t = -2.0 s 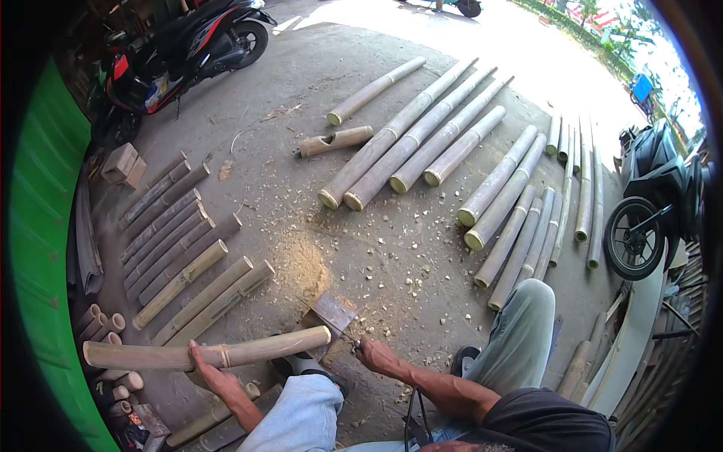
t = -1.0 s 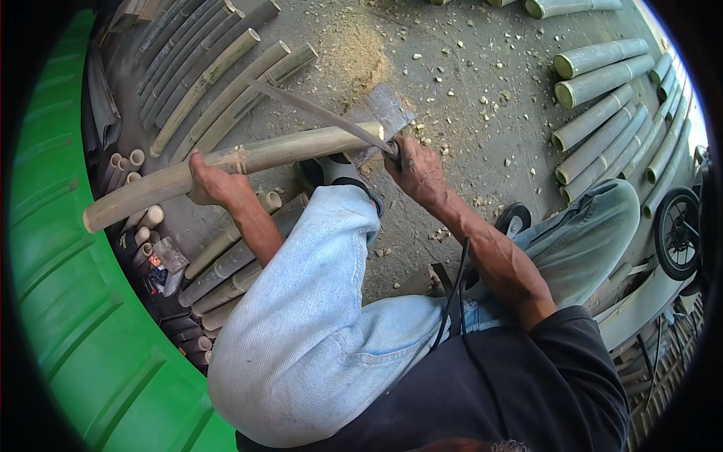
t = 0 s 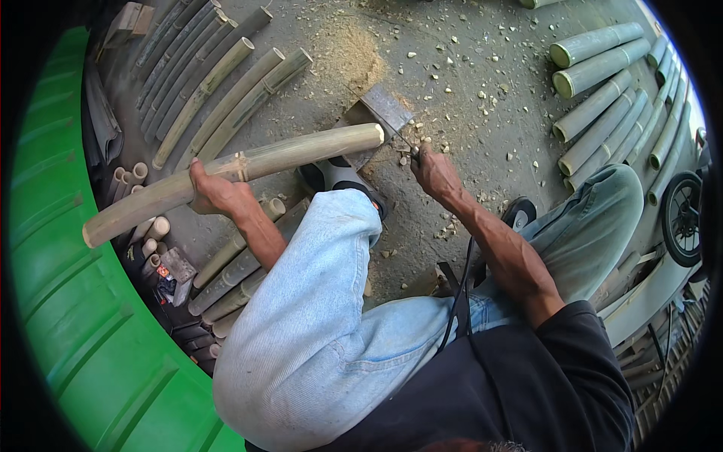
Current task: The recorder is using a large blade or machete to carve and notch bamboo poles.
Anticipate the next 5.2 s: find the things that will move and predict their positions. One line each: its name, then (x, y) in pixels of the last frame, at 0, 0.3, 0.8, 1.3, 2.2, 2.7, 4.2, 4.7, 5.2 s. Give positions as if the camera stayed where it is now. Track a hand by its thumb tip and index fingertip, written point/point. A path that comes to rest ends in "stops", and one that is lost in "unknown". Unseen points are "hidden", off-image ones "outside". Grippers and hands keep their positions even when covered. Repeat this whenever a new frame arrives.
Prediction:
machete: (392, 130) (354, 120) (392, 123) (358, 115) (336, 124) (368, 124) (385, 127) stops
left hand: (192, 160)/(195, 161) (190, 160)/(199, 154) (190, 156)/(198, 148) (186, 156)/(191, 160) (183, 168)/(185, 173) (185, 166)/(191, 171) (187, 175)/(195, 170) (183, 177)/(188, 177) (181, 174)/(190, 172)
right hand: (412, 157)/(424, 151) (393, 156)/(405, 148) (412, 161)/(423, 158) (392, 160)/(402, 149) (388, 157)/(401, 150) (393, 158)/(405, 151) (403, 159)/(413, 153) (411, 166)/(422, 160) (403, 161)/(413, 155)

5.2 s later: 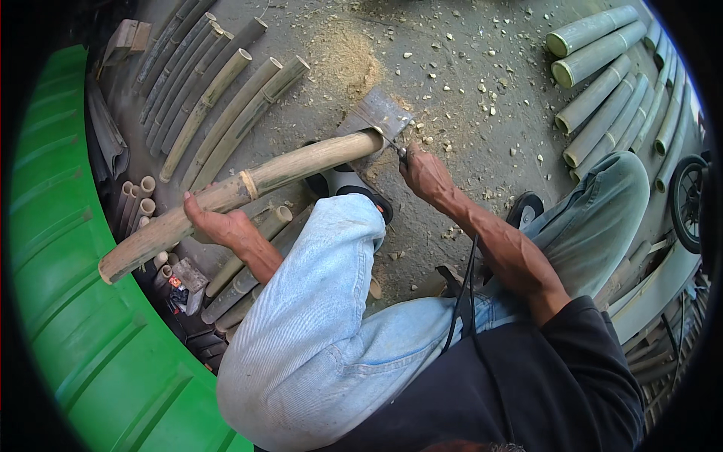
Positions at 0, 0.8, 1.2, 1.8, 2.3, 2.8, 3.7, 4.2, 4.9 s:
bamboo pole with a middle node: (237, 190) (265, 177) (269, 195) (226, 213) (239, 230) stops
machete: (380, 132) (400, 114) (413, 103) (400, 108) (409, 94) (453, 8) (396, 49) (418, 41) outside
bamboo pole with a node near one end: (246, 120) (246, 120) (246, 120) (246, 120) (246, 120) (246, 120) (246, 120) (252, 136) (224, 128)
left hand: (184, 192)/(193, 188) (216, 194)/(227, 197) (227, 212)/(238, 216) (240, 194)/(226, 197) (259, 214)/(238, 210) (255, 189)/(252, 197) (264, 152)/(250, 137) (267, 129)/(254, 112) (223, 135)/(199, 129)
right hand: (403, 163)/(413, 156) (425, 156)/(437, 161) (440, 143)/(450, 145) (428, 146)/(442, 150) (450, 109)/(473, 108) (530, 52)/(543, 50) (446, 51)/(453, 42) (466, 53)/(474, 48) (473, 18)/(487, 18)

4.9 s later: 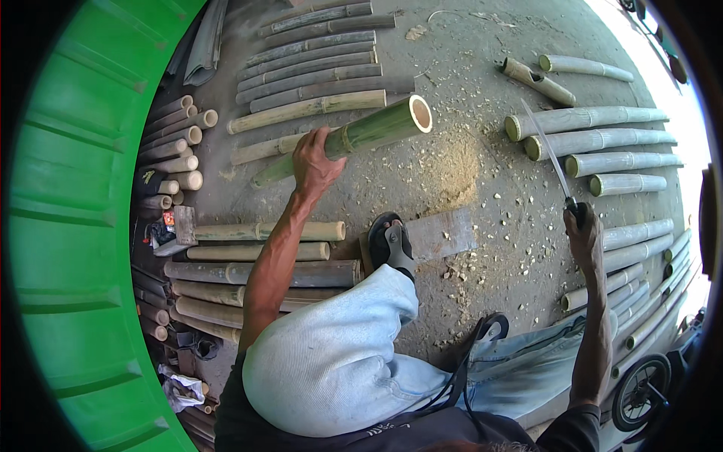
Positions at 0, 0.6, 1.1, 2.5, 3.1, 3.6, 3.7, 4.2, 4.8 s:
machete: (554, 162) (497, 212) (459, 236) (459, 246) (461, 246) (447, 222) (438, 221) (463, 232) (464, 232)
bamboo pole with a node near one end: (339, 142) (279, 151) (322, 193) (355, 220) (358, 217) (347, 191) (343, 197) (331, 199) (323, 192)
left hand: (344, 153)/(335, 131) (238, 118)/(238, 109) (304, 172)/(310, 160) (311, 222)/(297, 172) (306, 230)/(304, 173) (306, 176)/(300, 151) (321, 194)/(313, 155) (324, 202)/(311, 165) (304, 179)/(302, 161)
right hand: (569, 212)/(575, 215) (492, 260)/(503, 253) (461, 262)/(466, 261) (461, 263)/(465, 260) (463, 263)/(466, 261) (454, 258)/(460, 256) (453, 262)/(457, 259) (466, 257)/(470, 259) (464, 255)/(465, 259)

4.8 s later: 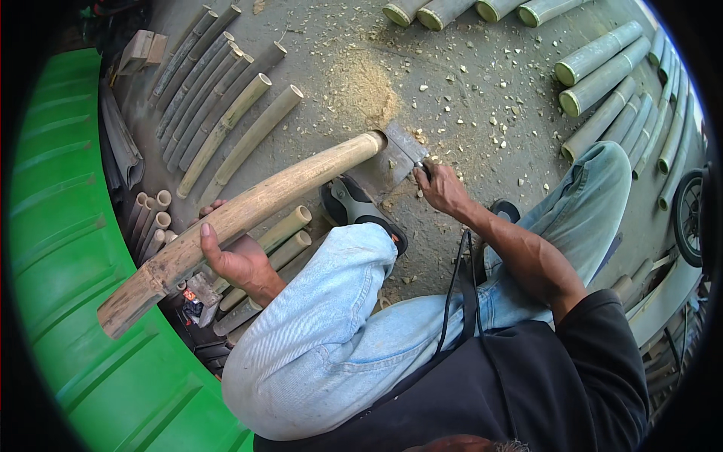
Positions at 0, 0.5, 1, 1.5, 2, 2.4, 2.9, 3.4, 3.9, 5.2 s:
machete: (401, 150) (393, 154) (387, 157) (360, 164) (399, 150) (397, 154) (375, 156) (381, 150) (371, 149) (375, 154)
bamboo pole with a node near one end: (237, 216) (244, 226) (250, 229) (255, 235) (256, 245) (238, 205) (237, 222) (244, 221) stops
left hand: (204, 228)/(202, 211) (213, 247)/(200, 229) (229, 261)/(202, 233) (241, 275)/(211, 246) (250, 294)/(218, 259) (204, 229)/(204, 202) (219, 229)/(208, 209) (220, 230)/(210, 211) (224, 227)/(214, 210) (214, 235)/(209, 220)
right hand: (414, 172)/(421, 173) (413, 174)/(421, 173) (406, 178)/(413, 178) (402, 181)/(412, 180) (418, 167)/(425, 168) (414, 172)/(425, 171) (398, 174)/(405, 173) (404, 177)/(412, 176) (400, 176)/(412, 175) (401, 180)/(412, 185)

